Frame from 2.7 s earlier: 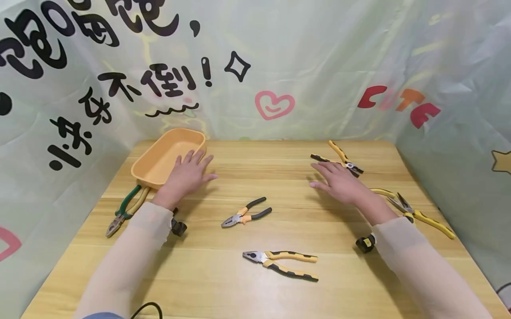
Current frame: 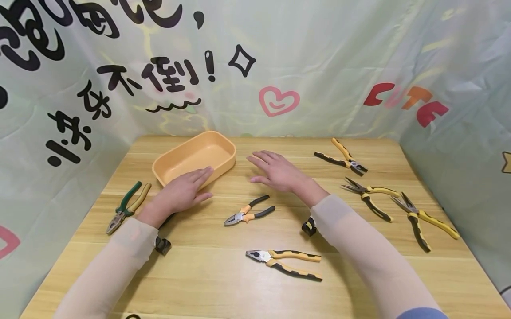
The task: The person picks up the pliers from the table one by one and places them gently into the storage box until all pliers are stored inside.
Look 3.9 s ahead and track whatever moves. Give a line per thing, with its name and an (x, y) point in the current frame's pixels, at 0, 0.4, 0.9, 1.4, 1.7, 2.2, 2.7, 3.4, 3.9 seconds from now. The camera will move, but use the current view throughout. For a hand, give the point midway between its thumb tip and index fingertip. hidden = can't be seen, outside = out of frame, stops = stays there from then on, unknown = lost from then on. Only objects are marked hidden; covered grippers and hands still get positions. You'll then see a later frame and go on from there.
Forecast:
orange plastic storage box: (194, 159) (202, 162) (204, 164) (206, 164) (209, 166) (215, 166) (219, 166) (224, 167) (234, 169)
left hand: (215, 183) (220, 188) (217, 188) (206, 189) (204, 190) (203, 188) (203, 179) (202, 177) (212, 178)
right hand: (253, 168) (247, 169) (242, 172) (243, 173) (245, 176) (251, 181) (254, 176) unknown

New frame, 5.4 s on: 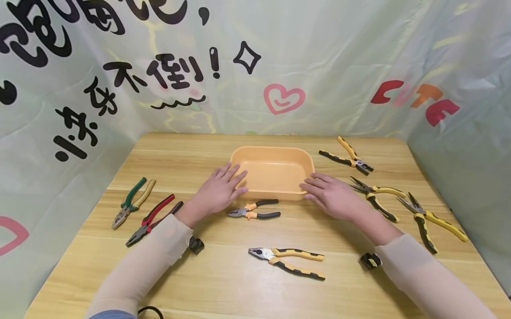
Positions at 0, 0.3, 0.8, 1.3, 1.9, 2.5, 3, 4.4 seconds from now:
left hand: (251, 180) (253, 181) (246, 169) (243, 166) unknown
right hand: (308, 193) (312, 188) (313, 174) unknown

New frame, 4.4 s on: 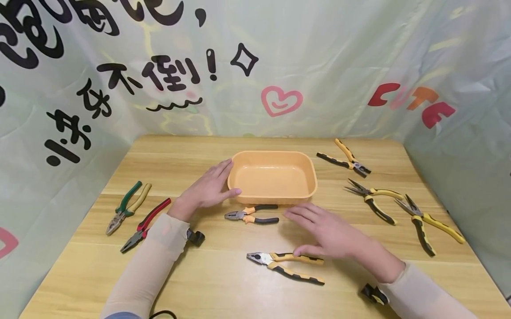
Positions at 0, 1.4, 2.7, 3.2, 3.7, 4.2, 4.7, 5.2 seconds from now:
yellow and black combination pliers: (283, 265) (280, 264) (281, 261) (281, 254) (284, 237) (286, 217) (287, 203) (286, 187)
right hand: (293, 233) (283, 270) (286, 263) (286, 257) (289, 239) (290, 221) (292, 205) (292, 189)

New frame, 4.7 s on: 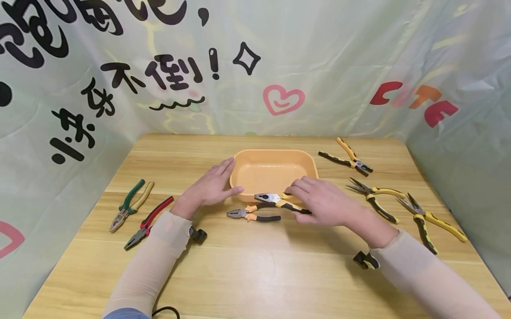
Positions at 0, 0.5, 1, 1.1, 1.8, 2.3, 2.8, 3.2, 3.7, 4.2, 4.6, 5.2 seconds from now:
yellow and black combination pliers: (289, 201) (287, 186) (287, 173) (286, 170) (279, 168) (274, 171) (272, 174) stops
right hand: (294, 203) (294, 187) (292, 174) (291, 172) (281, 169) (275, 171) (274, 174) (274, 177) (274, 177) (274, 176) (276, 171) (289, 166)

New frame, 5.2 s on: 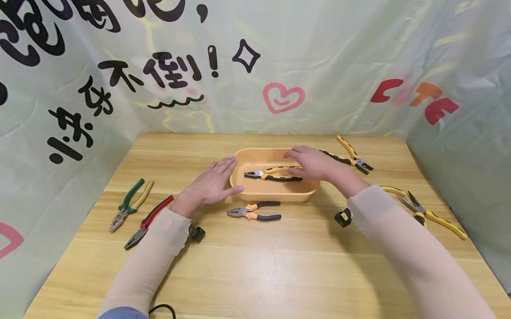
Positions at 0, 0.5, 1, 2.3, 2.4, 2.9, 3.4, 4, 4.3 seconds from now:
yellow and black needle-nose pliers: (390, 190) (390, 190) (390, 190) (390, 190) (390, 190) (390, 190) (372, 194) stops
right hand: (290, 165) (311, 166) (330, 171) (370, 190) (372, 191) (381, 196) stops

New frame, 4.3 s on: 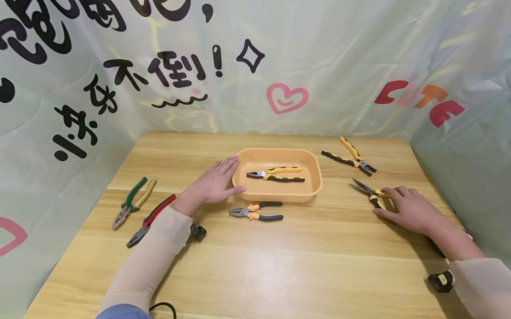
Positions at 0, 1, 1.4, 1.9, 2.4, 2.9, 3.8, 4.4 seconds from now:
yellow and black needle-nose pliers: (381, 197) (384, 195) (383, 193) (377, 185) (372, 180) (369, 173) (332, 170) (308, 171)
right hand: (384, 201) (385, 202) (385, 199) (382, 192) (378, 185) (369, 177) (336, 173) (315, 173)

